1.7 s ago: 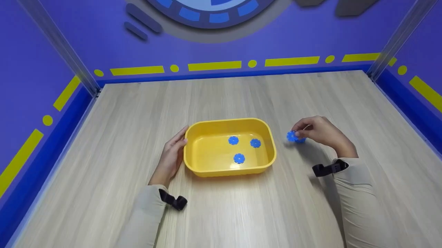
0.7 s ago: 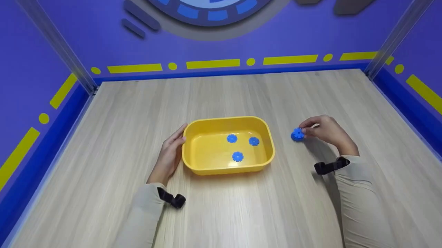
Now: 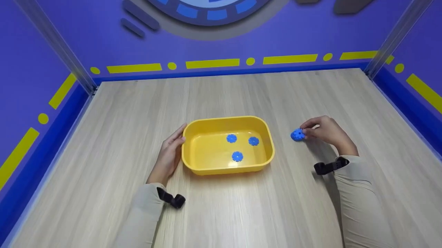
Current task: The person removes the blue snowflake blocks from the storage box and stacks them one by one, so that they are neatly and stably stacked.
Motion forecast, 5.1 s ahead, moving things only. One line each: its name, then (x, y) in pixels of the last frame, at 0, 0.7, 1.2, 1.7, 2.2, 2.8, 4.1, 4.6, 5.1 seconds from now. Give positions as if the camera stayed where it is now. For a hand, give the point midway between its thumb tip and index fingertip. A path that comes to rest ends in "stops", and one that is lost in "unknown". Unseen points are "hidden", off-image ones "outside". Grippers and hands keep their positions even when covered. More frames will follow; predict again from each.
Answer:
right hand: (304, 133) (304, 134) (304, 134) (305, 132) (300, 126) (281, 122) (236, 135) (233, 141) (233, 147)

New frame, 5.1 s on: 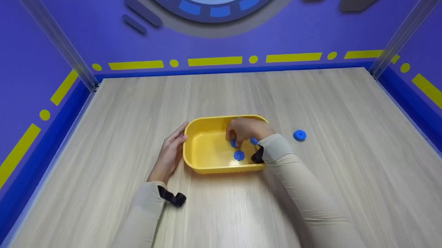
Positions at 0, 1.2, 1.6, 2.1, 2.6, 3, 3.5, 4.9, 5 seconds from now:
blue snowflake block: (235, 143) (236, 143) (237, 142) (239, 138) (247, 133) (256, 128) (268, 124) (298, 131) (299, 131)
right hand: (235, 146) (238, 144) (238, 143) (240, 138) (248, 133) (257, 128) (270, 124) (301, 130) (302, 131)

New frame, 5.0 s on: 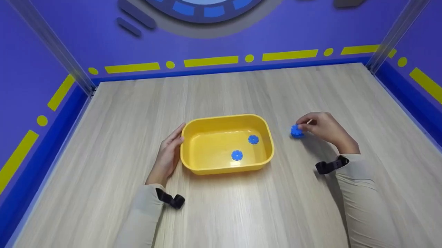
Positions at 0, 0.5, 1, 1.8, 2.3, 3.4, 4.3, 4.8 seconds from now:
right hand: (300, 129) (303, 130) (304, 130) (305, 129) (299, 122) (253, 127) (235, 152) (239, 158)

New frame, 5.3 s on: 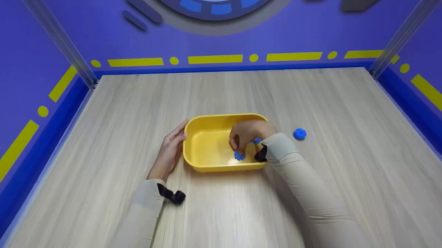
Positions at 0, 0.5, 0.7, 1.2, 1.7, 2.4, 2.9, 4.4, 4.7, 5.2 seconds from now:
blue snowflake block: (240, 155) (237, 151) (236, 149) (238, 141) (244, 134) (261, 126) (274, 124) (299, 131) stops
right hand: (240, 156) (237, 152) (237, 150) (239, 142) (246, 135) (263, 126) (277, 123) (303, 130) stops

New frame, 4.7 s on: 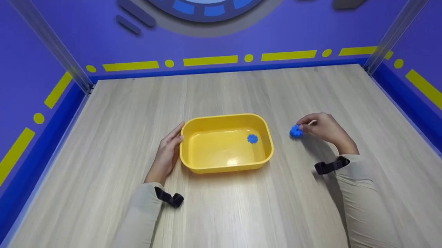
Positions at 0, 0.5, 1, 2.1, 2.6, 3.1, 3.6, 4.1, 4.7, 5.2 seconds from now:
blue snowflake block: (252, 138) (252, 138) (252, 138) (252, 138) (252, 138) (252, 138) (252, 138) (252, 140) (239, 137) (237, 139)
right hand: (301, 129) (303, 128) (303, 129) (295, 120) (282, 118) (257, 126) (246, 134) (244, 140) (237, 140) (240, 141)

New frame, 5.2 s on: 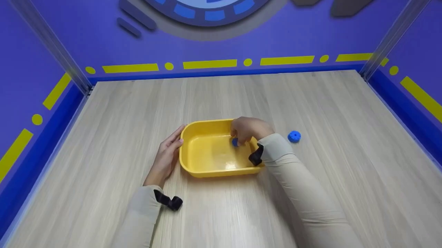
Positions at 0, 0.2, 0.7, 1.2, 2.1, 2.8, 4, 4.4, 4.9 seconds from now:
blue snowflake block: (236, 142) (235, 144) (233, 147) (233, 147) (233, 142) (239, 136) (273, 127) (284, 130) (292, 133)
right hand: (238, 144) (238, 147) (237, 150) (236, 149) (235, 143) (242, 138) (277, 128) (287, 130) (297, 134)

